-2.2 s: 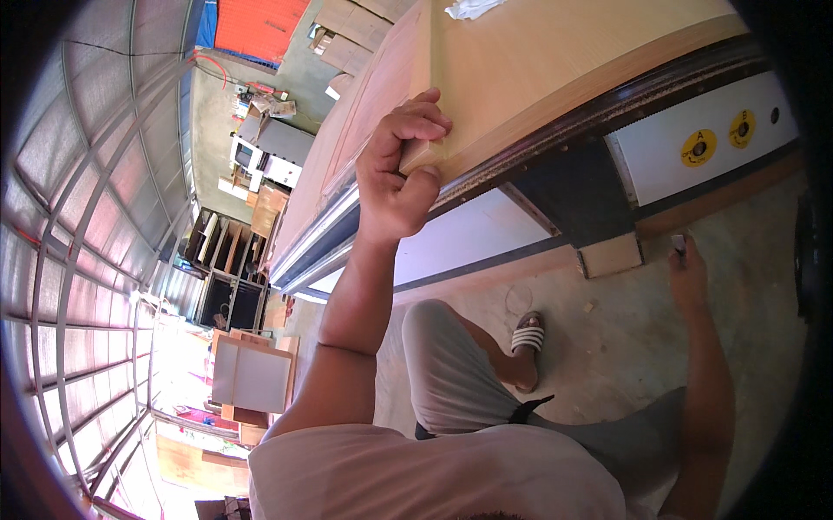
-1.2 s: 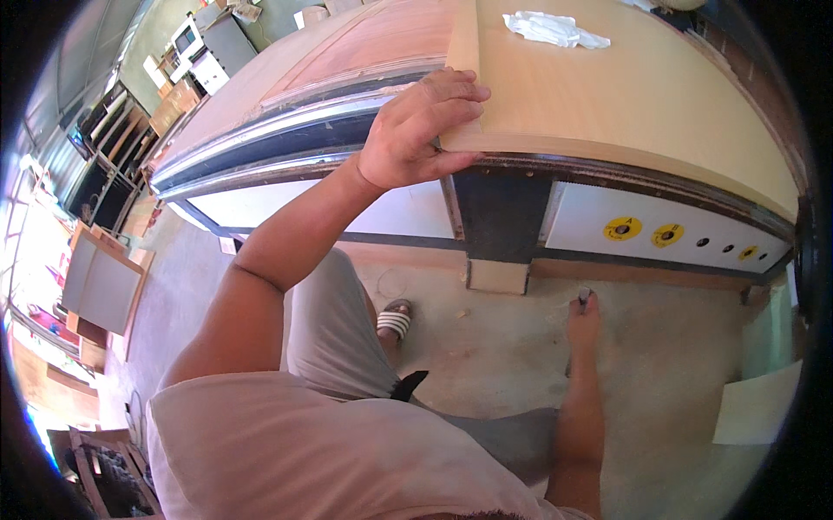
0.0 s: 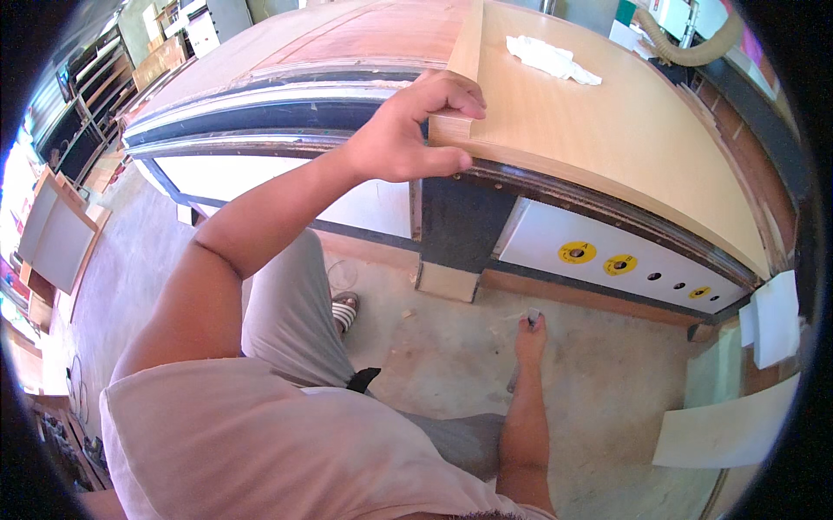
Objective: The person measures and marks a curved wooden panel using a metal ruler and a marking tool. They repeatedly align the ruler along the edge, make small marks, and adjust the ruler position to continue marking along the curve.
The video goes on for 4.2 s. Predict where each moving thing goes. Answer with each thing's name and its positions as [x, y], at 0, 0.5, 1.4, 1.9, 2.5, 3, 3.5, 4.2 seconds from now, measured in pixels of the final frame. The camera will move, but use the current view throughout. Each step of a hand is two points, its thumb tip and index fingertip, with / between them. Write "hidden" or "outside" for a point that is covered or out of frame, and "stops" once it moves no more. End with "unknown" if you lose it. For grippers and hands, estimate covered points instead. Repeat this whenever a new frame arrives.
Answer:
metal ruler: [526, 341] [524, 336] [521, 313] [516, 322] [554, 389] [519, 455] [451, 385] [449, 374]
left hand: [458, 142]/[465, 122] [463, 136]/[473, 118] [434, 124]/[467, 92] [474, 124]/[467, 98] [480, 148]/[490, 131] [465, 156]/[504, 122] [463, 151]/[497, 124] [474, 130]/[482, 127]
right hand: [522, 317]/[528, 313] [521, 314]/[525, 311] [512, 307]/[514, 307] [509, 319]/[515, 316] [544, 382]/[553, 380] [546, 434]/[552, 428] [444, 388]/[451, 374] [431, 376]/[440, 364]

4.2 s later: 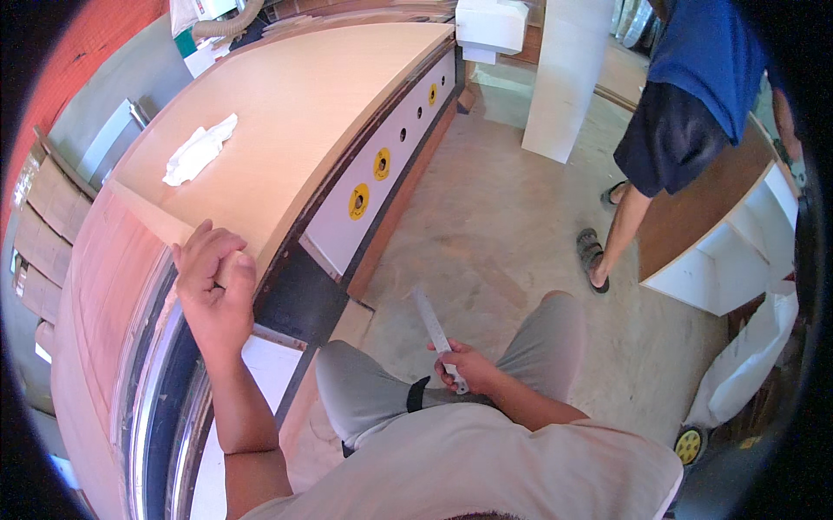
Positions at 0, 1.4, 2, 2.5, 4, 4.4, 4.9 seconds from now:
metal ruler: [440, 341] [427, 339] [452, 283] [364, 279] [289, 288] [275, 290] [275, 296]
light wooden panel with raised edge: [273, 130] [273, 130] [277, 128] [293, 119] [140, 229] [138, 230] [153, 222]
left hand: [238, 258]/[237, 249] [227, 282]/[224, 243] [281, 289]/[240, 230] [283, 272]/[241, 227] [241, 303]/[218, 223] [247, 285]/[223, 219] [247, 278]/[229, 224]
right hand: [439, 357]/[428, 347] [429, 361]/[422, 354] [462, 306]/[450, 304] [400, 301]/[387, 252] [364, 301]/[341, 271] [344, 320]/[323, 290] [334, 314]/[318, 277]

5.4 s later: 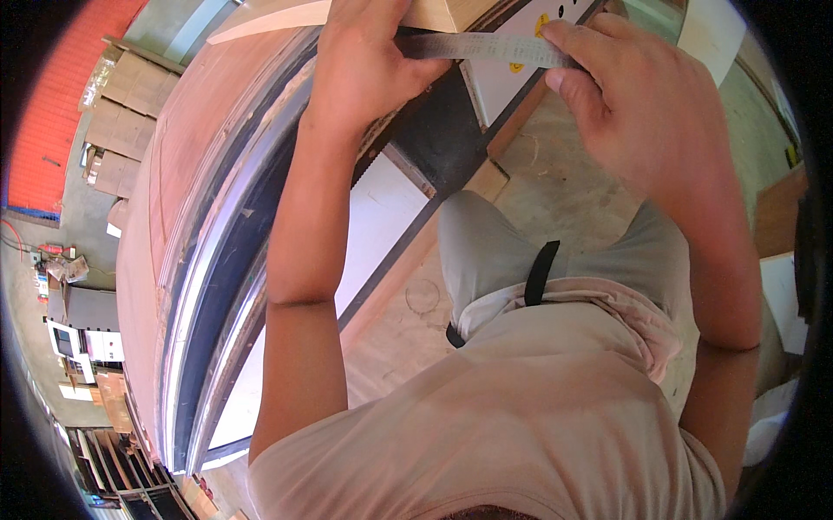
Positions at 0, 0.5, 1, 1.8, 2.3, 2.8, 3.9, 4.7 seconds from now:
metal ruler: [495, 48] [496, 48] [570, 86] [544, 67] [492, 49] [486, 49] [486, 49] [488, 59]
light wooden panel with raised edge: [436, 10] outside outside outside [460, 10] [454, 14] [445, 23] [417, 27]
left hand: [426, 52]/outside [433, 60]/outside [384, 43]/outside [394, 49]/outside [428, 67]/outside [431, 46]/outside [435, 47]/outside [405, 64]/outside
right hand: [567, 72]/[560, 29] [572, 66]/[563, 30] [638, 111]/[630, 82] [622, 91]/[610, 52] [575, 74]/[564, 29] [565, 72]/[554, 31] [561, 69]/[556, 37] [564, 94]/[576, 83]

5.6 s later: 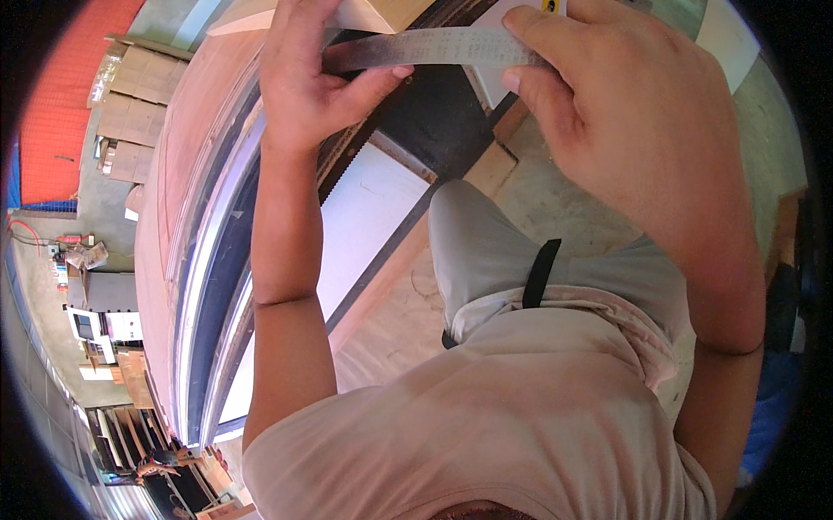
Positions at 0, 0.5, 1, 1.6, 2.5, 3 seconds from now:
metal ruler: [442, 47] [442, 41] [437, 25] [457, 26] [459, 16] [447, 4]
light wooden panel with raised edge: [391, 10] [401, 5] outside outside outside outside
left hand: [395, 59]/outside [396, 35]/outside [359, 36]/outside [360, 56]/outside [359, 42]/outside [361, 31]/outside
right hand: [533, 90]/[558, 64] [534, 81]/[547, 48] [517, 48]/[538, 37] [544, 42]/[566, 40] [534, 31]/[575, 32] [511, 6]/[532, 0]

